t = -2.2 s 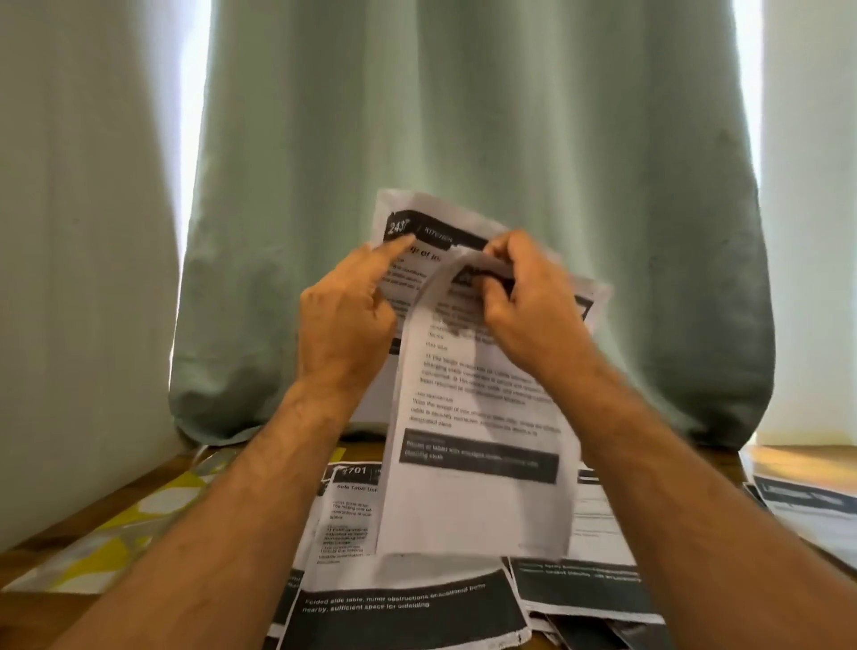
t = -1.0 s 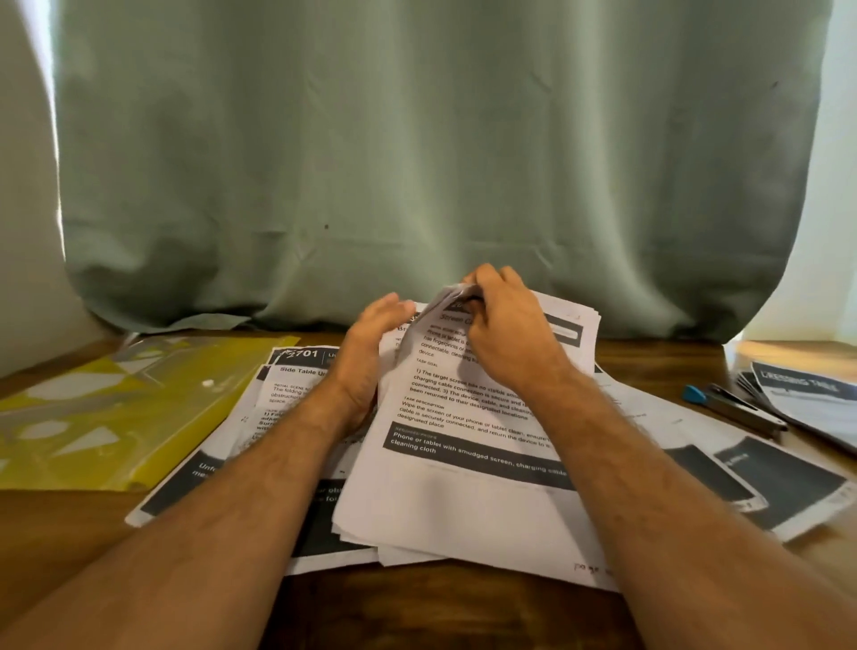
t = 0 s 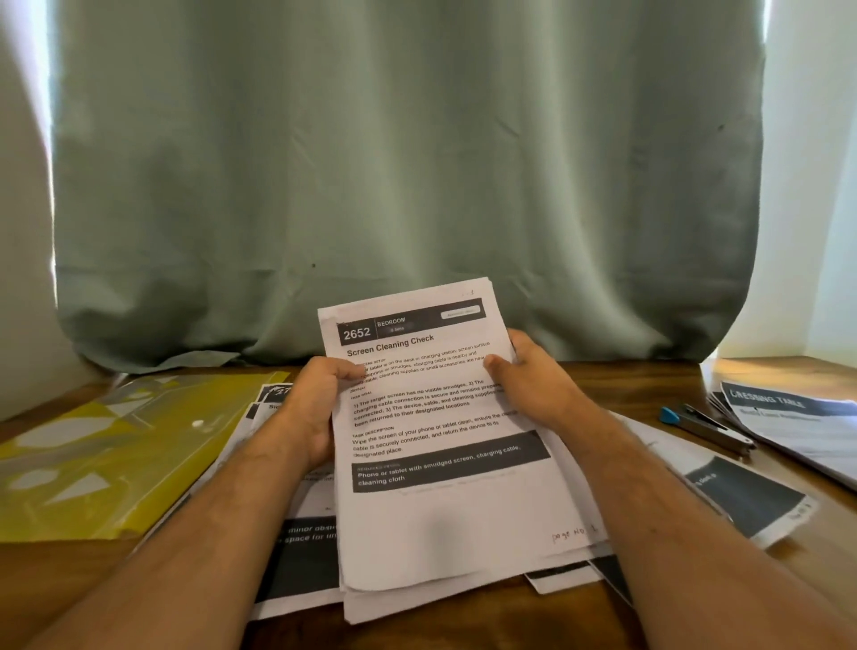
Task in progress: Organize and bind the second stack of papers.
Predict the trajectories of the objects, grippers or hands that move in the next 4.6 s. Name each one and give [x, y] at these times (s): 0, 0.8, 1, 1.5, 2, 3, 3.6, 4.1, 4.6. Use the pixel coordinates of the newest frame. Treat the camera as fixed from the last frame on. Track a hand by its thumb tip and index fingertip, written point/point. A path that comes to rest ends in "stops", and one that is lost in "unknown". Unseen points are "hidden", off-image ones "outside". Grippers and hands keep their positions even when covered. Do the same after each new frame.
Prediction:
stack of printed papers headed 2652 Screen Cleaning Check: [442, 429] [423, 345] [417, 306] [428, 324] [423, 327] [436, 315] [437, 308] [440, 320] [433, 320]
left hand: [364, 382]/[377, 362] [373, 344]/[374, 331] [373, 321]/[368, 310] [383, 321]/[381, 317] [374, 297]/[365, 294] [396, 312]/[386, 308] [391, 308]/[393, 315] [381, 290]/[327, 228] [355, 306]/[317, 232]
right hand: [486, 353]/[489, 335] [469, 361]/[473, 340] [470, 341]/[490, 317] [465, 342]/[468, 336] [467, 317]/[476, 306] [483, 297]/[499, 287] [484, 299]/[496, 291] [516, 279]/[561, 220] [505, 280]/[555, 218]

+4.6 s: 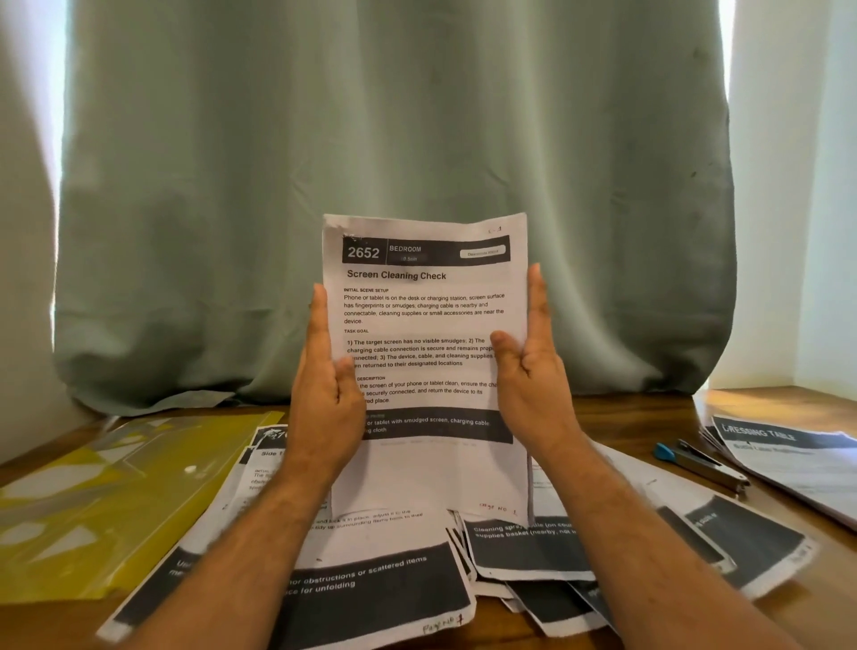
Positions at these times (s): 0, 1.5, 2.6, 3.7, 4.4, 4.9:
stack of printed papers headed 2652 Screen Cleaning Check: [427, 365] [462, 496] [497, 535] [549, 544] [556, 541] [569, 549]
blue and metal stapler: [700, 466] [700, 466] [700, 466] [681, 457] [652, 417] [545, 370]
left hand: [350, 351]/[315, 283] [382, 469]/[397, 464] [400, 388]/[405, 397] [473, 407]/[477, 420] [481, 402]/[483, 411] [486, 401]/[489, 410]
right hand: [495, 325]/[541, 266] [509, 414]/[512, 424] [536, 397]/[534, 407] [663, 459]/[674, 451] [643, 421]/[644, 399] [545, 375]/[519, 355]

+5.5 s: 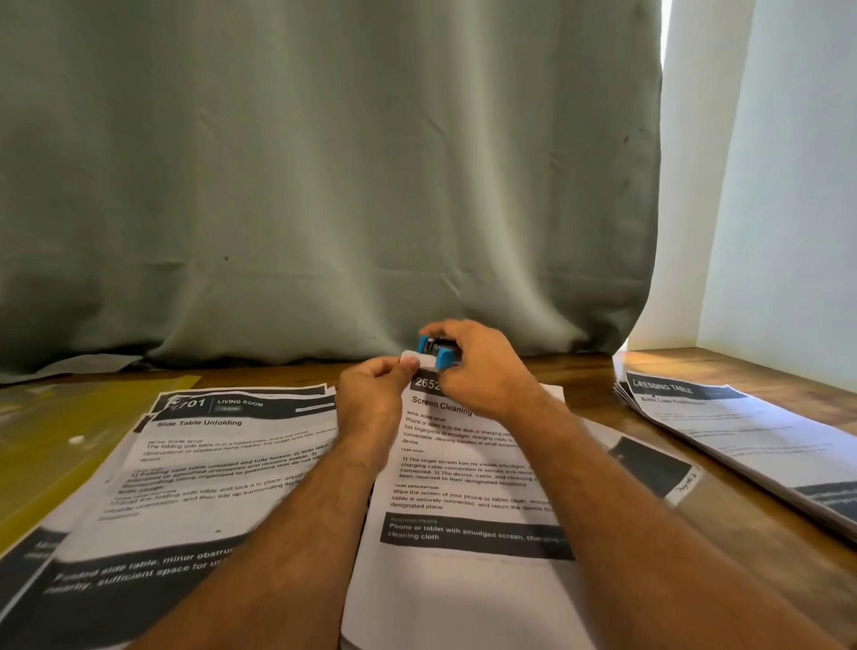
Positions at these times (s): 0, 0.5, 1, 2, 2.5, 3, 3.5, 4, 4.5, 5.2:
blue and metal stapler: [441, 351] [443, 365] [459, 347] [450, 353] [447, 359] [449, 359] [447, 358] [526, 352] [546, 399] hidden
left hand: [413, 354]/[421, 361] [417, 354]/[425, 357] [421, 361]/[423, 359] [428, 355]/[431, 349] [429, 360]/[427, 353] [432, 363]/[423, 358] [431, 361]/[422, 353] [421, 356]/[422, 355] [419, 369]/[421, 369] [424, 384]/[426, 384]
right hand: [433, 371]/[422, 328] [444, 376]/[423, 348] [460, 361]/[448, 351] [425, 372]/[441, 331] [424, 377]/[429, 335] [426, 376]/[429, 340] [433, 363]/[429, 338] [516, 370]/[528, 342] [542, 405]/[563, 393] [506, 369]/[514, 349]

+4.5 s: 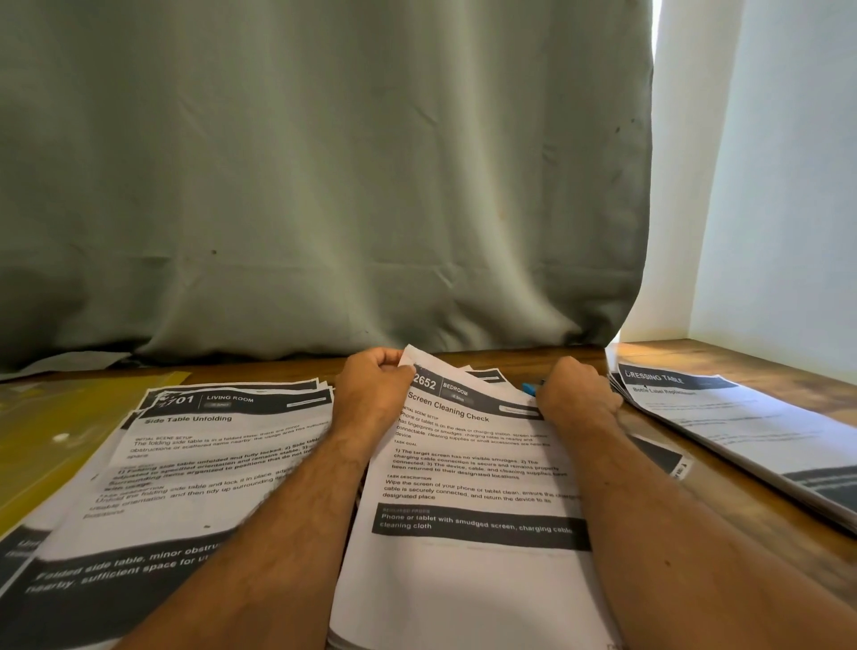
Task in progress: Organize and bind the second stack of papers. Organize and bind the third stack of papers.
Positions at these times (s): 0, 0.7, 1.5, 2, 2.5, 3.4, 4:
stack of printed papers headed 2652 Screen Cleaning Check: [471, 488] [477, 482] [499, 406] [666, 370] [727, 424] [756, 425] [756, 425]
blue and metal stapler: [538, 390] hidden hidden hidden [562, 398] stops
left hand: [411, 361]/[413, 361] [416, 377]/[419, 376] [432, 374]/[443, 370] [613, 363]/[624, 333] [701, 424]/[691, 395] [460, 392]/[462, 376] [460, 424]/[414, 381]
right hand: [535, 397]/[555, 384] [499, 361]/[507, 341] [559, 376]/[563, 381] [745, 309]/[737, 305] [821, 378]/[795, 361] [557, 374]/[543, 372] [572, 395]/[561, 394]

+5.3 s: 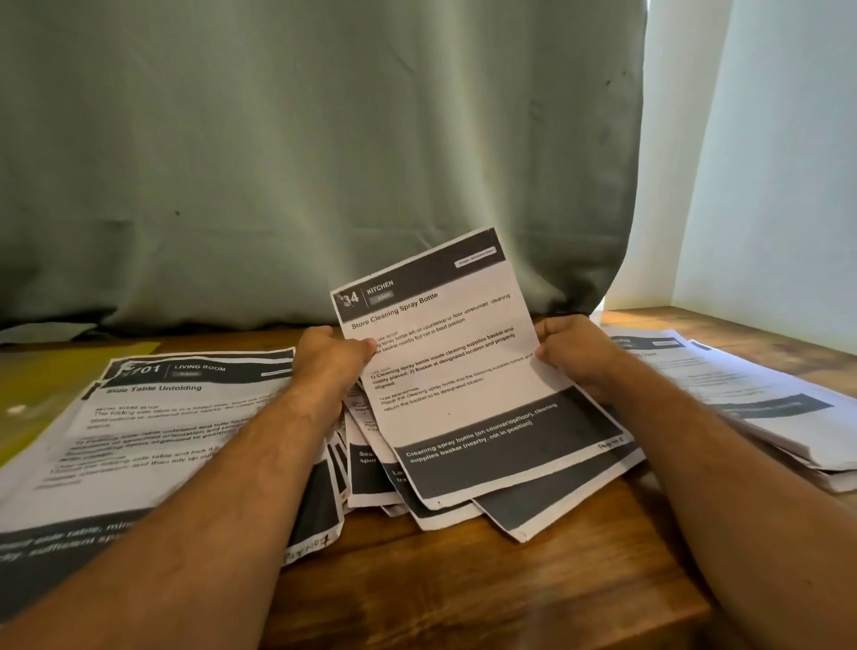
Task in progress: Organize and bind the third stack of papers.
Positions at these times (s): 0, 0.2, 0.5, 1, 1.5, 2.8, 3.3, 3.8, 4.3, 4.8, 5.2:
printed sheet headed 34 Kitchen: [462, 369] [458, 379] [473, 395] [449, 361] [467, 355] [462, 369] [472, 386] [476, 357] [461, 359] [437, 360] [499, 402]
printed sheet about wall tiles: [542, 482] [542, 482] [542, 482] [542, 482] [542, 482] [434, 430] hidden hidden hidden hidden hidden
printed sheet headed Dressing Table: [408, 469] [408, 469] [408, 469] [408, 469] [408, 469] [408, 469] [408, 469] [434, 444] [437, 442] [409, 387] [376, 314]
left hand: [372, 340]/[363, 334] [376, 334]/[375, 323] [399, 340]/[398, 331] [400, 372]/[373, 381] [394, 383]/[356, 372] [384, 329]/[377, 315] [406, 352]/[408, 308] [374, 364]/[333, 381] [381, 383]/[331, 380] [328, 306]/[326, 321] [277, 261]/[294, 276]
right hand: [536, 348]/[517, 350] [531, 343]/[521, 320] [452, 317]/[435, 258] [457, 284]/[439, 282] [472, 261]/[460, 254] [409, 292]/[400, 275] [437, 297]/[424, 249] [486, 260]/[474, 248] [487, 272]/[473, 265] [478, 291]/[456, 287] [465, 315]/[455, 303]

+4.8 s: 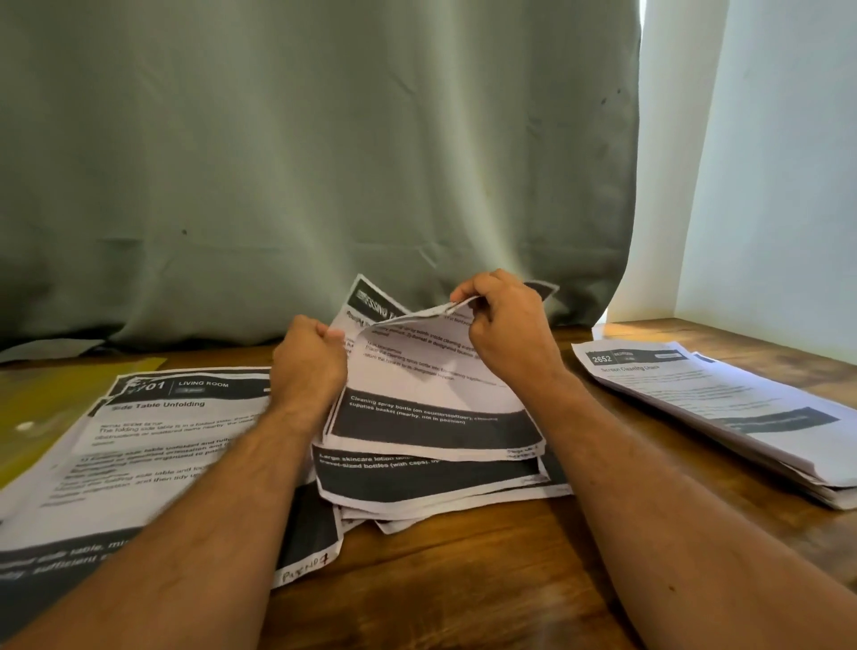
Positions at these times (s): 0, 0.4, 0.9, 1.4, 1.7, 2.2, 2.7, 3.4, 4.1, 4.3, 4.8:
printed sheet headed 34 Kitchen: [435, 375] [498, 416] [511, 429] stops
printed sheet headed Dressing Table: [408, 402] [375, 329] [375, 290] [451, 262] [438, 236] [389, 262] [340, 313] [390, 362] [255, 411] [253, 412] [307, 462]
left hand: [330, 321]/[328, 335] [279, 278]/[296, 292] [313, 242]/[323, 234] [407, 246]/[403, 216] [390, 232]/[362, 198] [313, 235]/[288, 193] [265, 280]/[250, 263] [329, 333]/[325, 323] [242, 365]/[243, 345] [248, 367]/[252, 347] [176, 386]/[161, 366]
right hand: [478, 306]/[456, 301] [465, 329]/[455, 317] [440, 324]/[484, 250] [482, 276]/[465, 271] [475, 284]/[470, 271] [471, 262]/[459, 266] [455, 395]/[409, 347] [449, 370]/[438, 331] [308, 324]/[282, 257] [253, 336]/[234, 258] [334, 383]/[306, 386]

